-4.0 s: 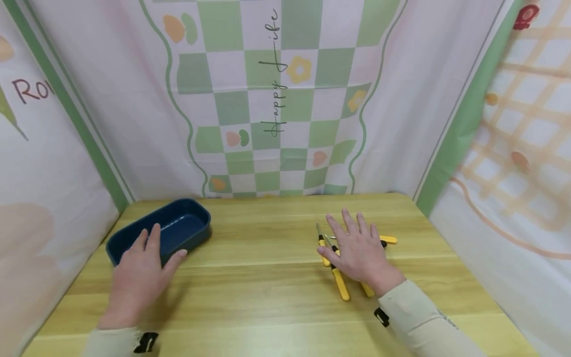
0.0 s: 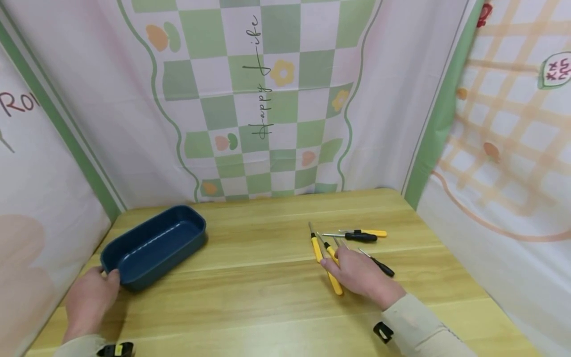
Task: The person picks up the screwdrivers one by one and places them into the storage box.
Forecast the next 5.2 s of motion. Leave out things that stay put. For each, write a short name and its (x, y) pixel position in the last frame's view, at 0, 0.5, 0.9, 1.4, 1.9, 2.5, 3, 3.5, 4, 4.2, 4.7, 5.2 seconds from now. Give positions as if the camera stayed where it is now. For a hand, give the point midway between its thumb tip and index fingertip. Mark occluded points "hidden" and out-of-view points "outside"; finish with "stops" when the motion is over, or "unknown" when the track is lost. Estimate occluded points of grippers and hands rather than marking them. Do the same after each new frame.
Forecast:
dark blue storage box: (154, 247) (160, 249) (162, 250) (162, 250) (162, 250) (166, 251) (177, 252) (190, 254) (201, 258) (205, 259) (214, 262) (225, 265)
yellow-handled screwdriver: (333, 279) (333, 279) (333, 279) (330, 271) (332, 267) (328, 259) (327, 256) (323, 254) (319, 255) (317, 254) (311, 252) (310, 250)
left hand: (119, 271) (121, 270) (122, 269) (122, 269) (122, 270) (127, 269) (141, 266) (154, 266) (165, 267) (169, 267) (178, 268) (190, 268)
right hand: (341, 262) (342, 270) (340, 276) (341, 280) (341, 273) (339, 263) (338, 261) (336, 261) (332, 256) (330, 254) (326, 252) (325, 251)

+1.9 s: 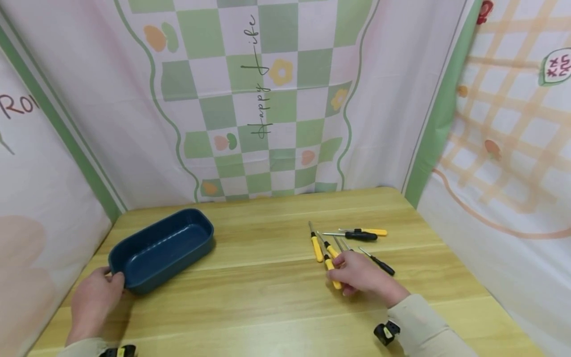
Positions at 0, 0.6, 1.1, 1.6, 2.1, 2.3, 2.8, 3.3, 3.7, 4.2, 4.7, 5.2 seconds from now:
dark blue storage box: (162, 250) (166, 251) (178, 252) (191, 254) (201, 258) (205, 259) (214, 261) (225, 264) (234, 266) (242, 267) (251, 272) (259, 275)
yellow-handled screwdriver: (331, 267) (327, 259) (325, 256) (322, 254) (318, 255) (315, 254) (308, 252) (308, 250) (305, 250) (302, 251) (298, 252) (289, 253)
left hand: (122, 270) (127, 269) (141, 266) (154, 266) (165, 267) (170, 267) (178, 268) (189, 268) (197, 267) (205, 268) (214, 271) (220, 272)
right hand: (341, 273) (338, 262) (337, 261) (335, 260) (331, 255) (329, 254) (325, 252) (325, 250) (322, 249) (321, 250) (316, 250) (307, 252)

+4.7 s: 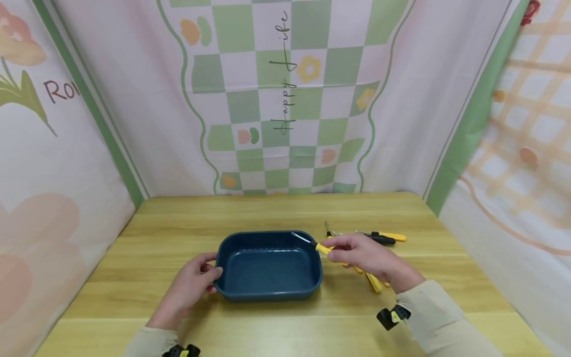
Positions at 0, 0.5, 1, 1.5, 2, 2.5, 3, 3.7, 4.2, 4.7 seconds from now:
dark blue storage box: (269, 266) (276, 269) (281, 271) (283, 273) stops
yellow-handled screwdriver: (323, 249) (313, 249) (300, 254) (292, 260) (288, 265) (285, 273) (286, 278) (288, 280) (289, 280) (288, 290)
left hand: (233, 262) (239, 264) (244, 265) (245, 266) (245, 265) (245, 265) stops
right hand: (335, 248) (326, 250) (313, 255) (305, 260) (302, 265) (300, 273) (300, 277) (303, 280) stops

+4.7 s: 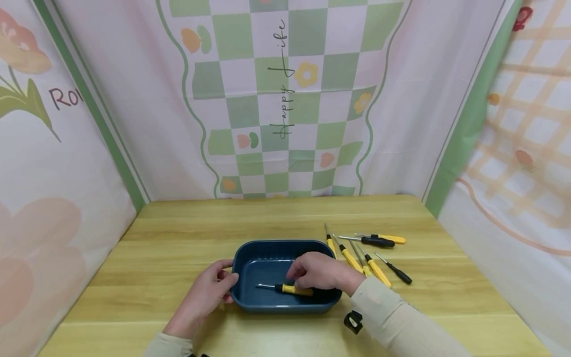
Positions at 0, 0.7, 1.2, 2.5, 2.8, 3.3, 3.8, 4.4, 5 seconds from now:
right hand: (303, 283) (302, 282) (302, 282) (306, 272) (308, 267) (311, 260) (321, 251) (340, 242) (359, 236)

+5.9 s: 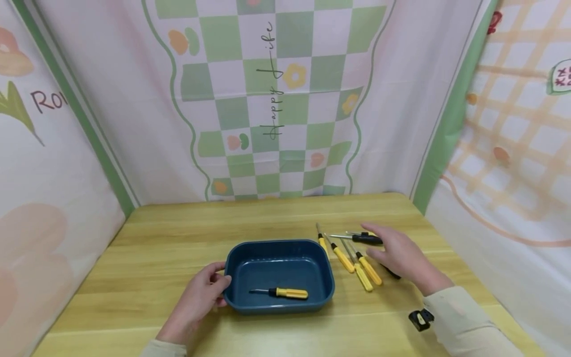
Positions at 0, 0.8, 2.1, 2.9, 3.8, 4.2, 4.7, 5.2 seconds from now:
small black screwdriver: (394, 274) (394, 274) (394, 274) (387, 265) (379, 258) (374, 253) (366, 252) (356, 247)
right hand: (377, 236) (387, 249) (391, 262) (392, 267) (383, 259) (377, 255) (372, 250) (363, 246)

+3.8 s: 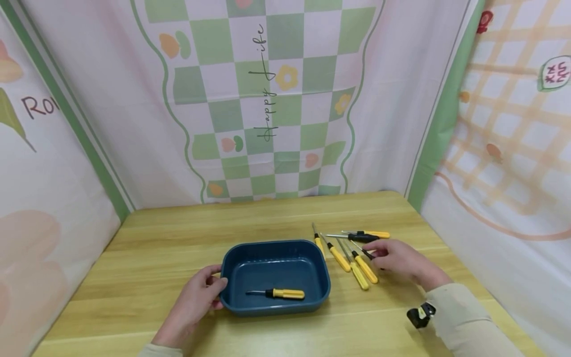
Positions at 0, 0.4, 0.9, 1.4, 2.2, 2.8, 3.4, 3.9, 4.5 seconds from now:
small black screwdriver: (370, 256) (364, 251) (357, 249) (347, 244) (329, 243) (313, 246) (301, 251) (294, 258) (286, 269)
right hand: (378, 257) (372, 253) (367, 249) (359, 245) (342, 243) (327, 245) (317, 249) (309, 256) (298, 267)

